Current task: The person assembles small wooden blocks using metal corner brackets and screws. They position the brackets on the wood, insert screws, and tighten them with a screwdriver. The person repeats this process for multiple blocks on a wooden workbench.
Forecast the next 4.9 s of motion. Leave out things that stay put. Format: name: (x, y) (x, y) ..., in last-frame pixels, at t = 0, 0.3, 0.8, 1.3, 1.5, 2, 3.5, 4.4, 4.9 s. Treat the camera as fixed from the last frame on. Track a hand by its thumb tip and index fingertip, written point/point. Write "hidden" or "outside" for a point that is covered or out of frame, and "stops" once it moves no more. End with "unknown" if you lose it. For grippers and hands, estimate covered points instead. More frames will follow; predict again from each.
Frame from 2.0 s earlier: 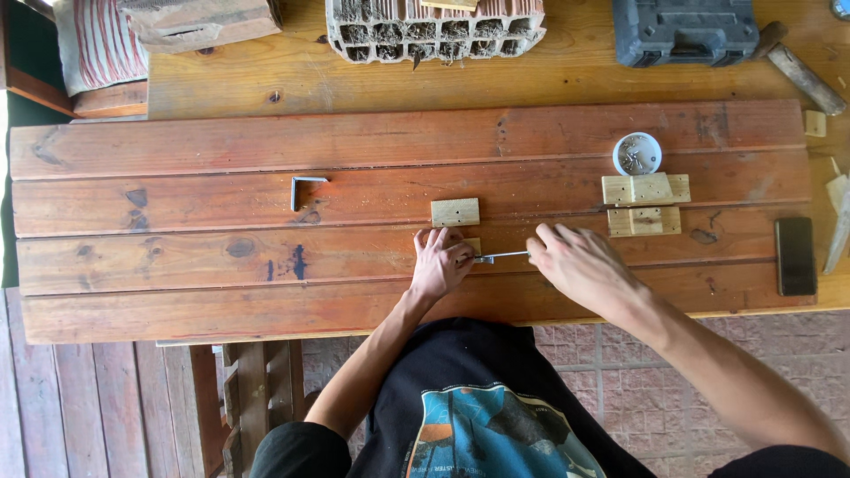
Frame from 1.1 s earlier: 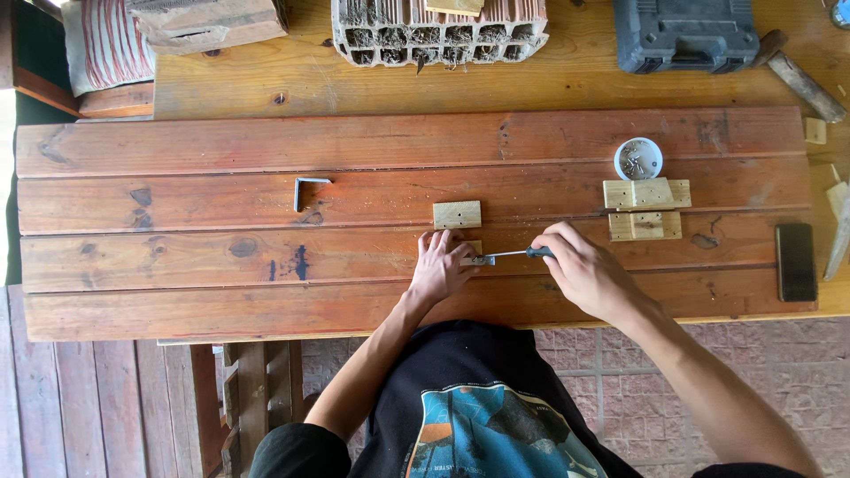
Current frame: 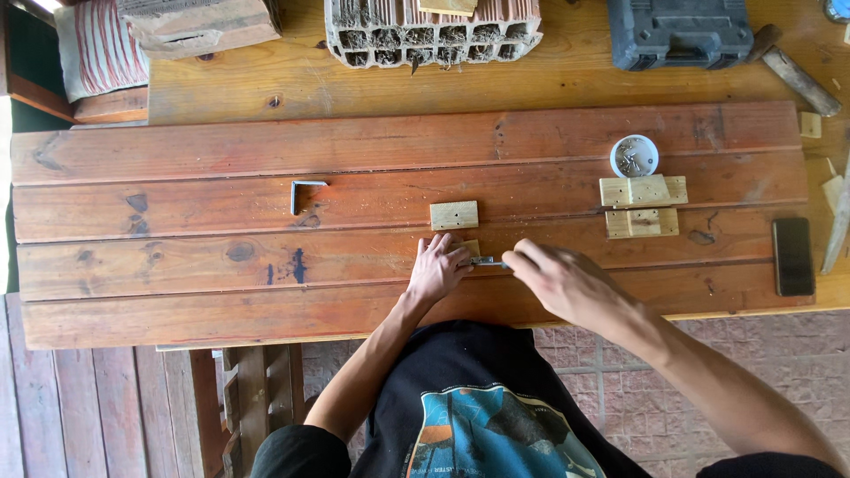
green and black screwdriver: (506, 264) (484, 262) (523, 246) (528, 238) (529, 235) (528, 237) (522, 232) (525, 227) (515, 228)
right hand: (524, 277)/(511, 265) (509, 281)/(488, 271) (530, 249)/(529, 239) (536, 237)/(534, 228) (537, 237)/(536, 227) (538, 239)/(535, 232) (529, 235)/(526, 226) (537, 234)/(532, 210) (524, 224)/(519, 212)

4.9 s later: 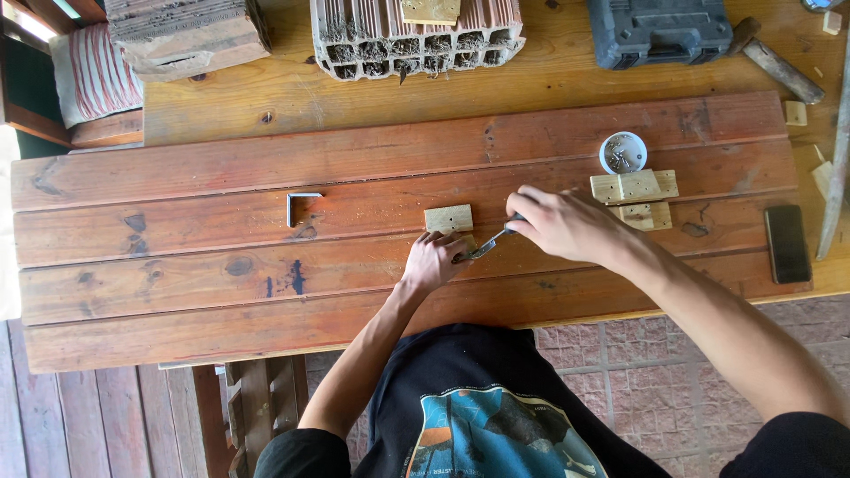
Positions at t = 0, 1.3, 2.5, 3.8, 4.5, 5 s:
green and black screwdriver: (507, 228) (513, 229) (499, 213) (497, 215) (496, 207) (509, 213)
left hand: (470, 261)/(462, 253) (473, 259)/(467, 245) (469, 256)/(458, 230) (470, 256)/(458, 231) stops
right hand: (516, 224)/(511, 213) (529, 229)/(515, 213) (515, 208)/(497, 182) (494, 203)/(520, 194) (490, 217)/(502, 189) (508, 184)/(541, 204)

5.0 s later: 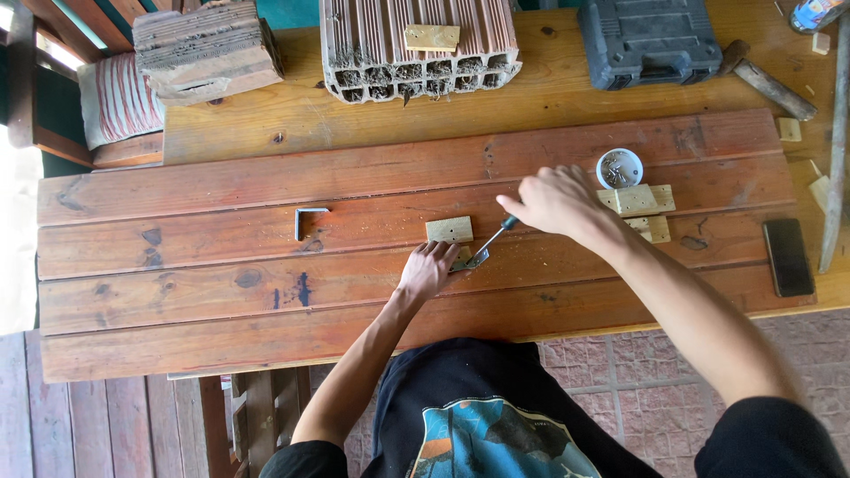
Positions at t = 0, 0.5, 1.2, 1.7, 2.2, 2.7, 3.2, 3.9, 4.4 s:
green and black screwdriver: (506, 224) (532, 217) (523, 219) stops
wooden block with bracket: (460, 255) (443, 264) (429, 268) (416, 259) (423, 253) stops
drilled wooden block: (449, 230) (449, 230) (446, 231) (447, 254) stops
metal corner bracket: (477, 260) (457, 272) (449, 272) (436, 266) stops
left hand: (467, 274)/(458, 249) (450, 281)/(442, 253) (425, 290)/(418, 259) (414, 277)/(413, 247) (429, 277)/(422, 240) (431, 277)/(425, 247) (438, 276)/(422, 241) stops
right hand: (505, 196)/(537, 216) (542, 223)/(552, 222) (460, 249)/(455, 219) (467, 271)/(459, 247) (459, 265)/(454, 257) stops

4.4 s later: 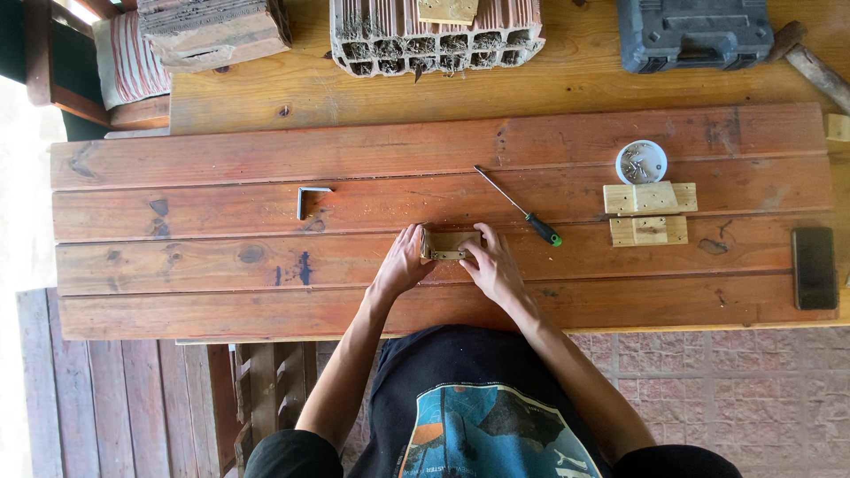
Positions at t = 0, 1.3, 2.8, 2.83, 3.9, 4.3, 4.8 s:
wooden block with bracket: (426, 244) (401, 249) (407, 247) (407, 247) (397, 249) (398, 249) (408, 240)
metal corner bracket: (444, 255) (419, 255) (419, 254) (419, 254) (411, 256) (416, 256) (434, 245)
left hand: (437, 266)/(423, 225) (393, 261)/(382, 236) (553, 212)/(557, 206) (552, 211)/(557, 205) (390, 257)/(362, 239) (383, 252)/(374, 246) (391, 241)/(390, 239)
right hand: (464, 261)/(463, 249) (449, 263)/(449, 247) (617, 169)/(621, 167) (617, 169)/(621, 167) (429, 252)/(430, 248) (432, 250)/(430, 248) (442, 248)/(452, 226)

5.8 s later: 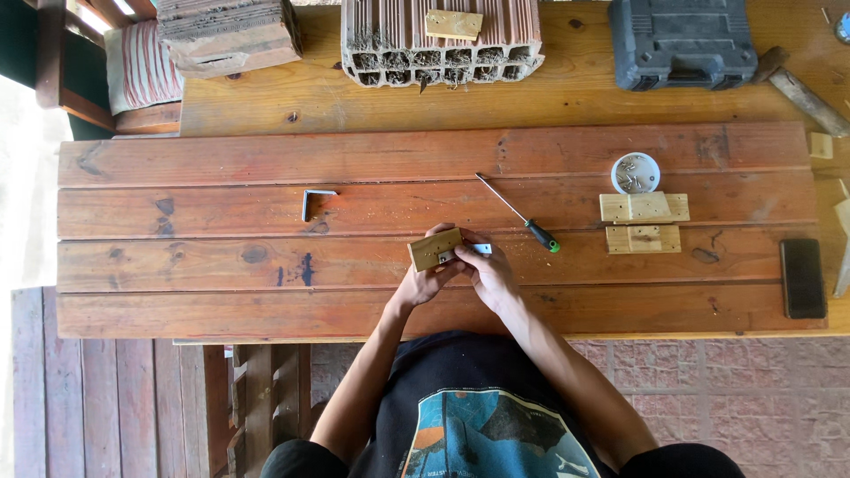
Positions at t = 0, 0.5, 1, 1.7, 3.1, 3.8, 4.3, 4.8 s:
green and black screwdriver: (530, 224) (530, 224) (530, 224) (530, 224) (525, 220) (513, 228) (492, 236) (477, 243)
metal corner bracket: (475, 250) (449, 251) (444, 259) (448, 259) stops
left hand: (466, 263)/(452, 224) (445, 258)/(442, 242) (435, 262)/(427, 233) (440, 266)/(431, 234) stops
right hand: (456, 247)/(459, 228) (453, 256)/(458, 234) (468, 257)/(465, 246) (469, 259)/(466, 252) (522, 226)/(533, 216) (547, 231)/(529, 228) (517, 232)/(515, 237) (509, 243)/(498, 240)

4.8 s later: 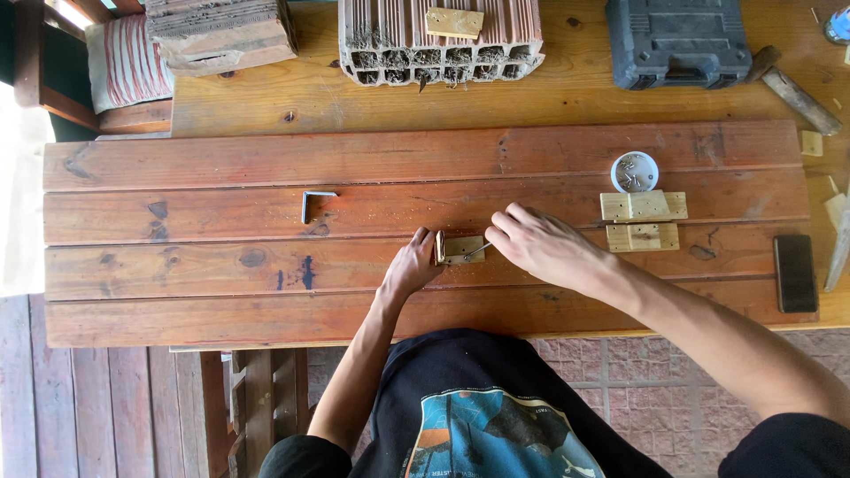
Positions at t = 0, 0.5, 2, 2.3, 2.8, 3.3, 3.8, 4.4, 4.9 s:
green and black screwdriver: (485, 244) (491, 237) (467, 253) (486, 247) (500, 238) (503, 236) (494, 243) (485, 241) (470, 240)
wooden block with bracket: (440, 247) (439, 250) (439, 251) (440, 249) (446, 244) (439, 229) (435, 226) stops
drilled wooden block: (464, 250) (464, 250) (464, 250) (464, 250) (469, 242) (462, 235) (459, 232) stops
metal corner bracket: (453, 259) (452, 259) (452, 261) (453, 260) (460, 252) (451, 242) stops
left hand: (442, 267)/(437, 234) (444, 269)/(438, 238) (444, 269)/(439, 238) (444, 268)/(438, 238) (442, 263)/(439, 233) (445, 245)/(434, 218) (443, 241)/(439, 234) stops
right hand: (514, 243)/(502, 240) (503, 237)/(492, 227) (473, 250)/(472, 236) (491, 250)/(485, 234) (509, 238)/(497, 216) (515, 242)/(509, 229) (505, 254)/(498, 237) (489, 258)/(484, 232) (471, 245)/(479, 233)

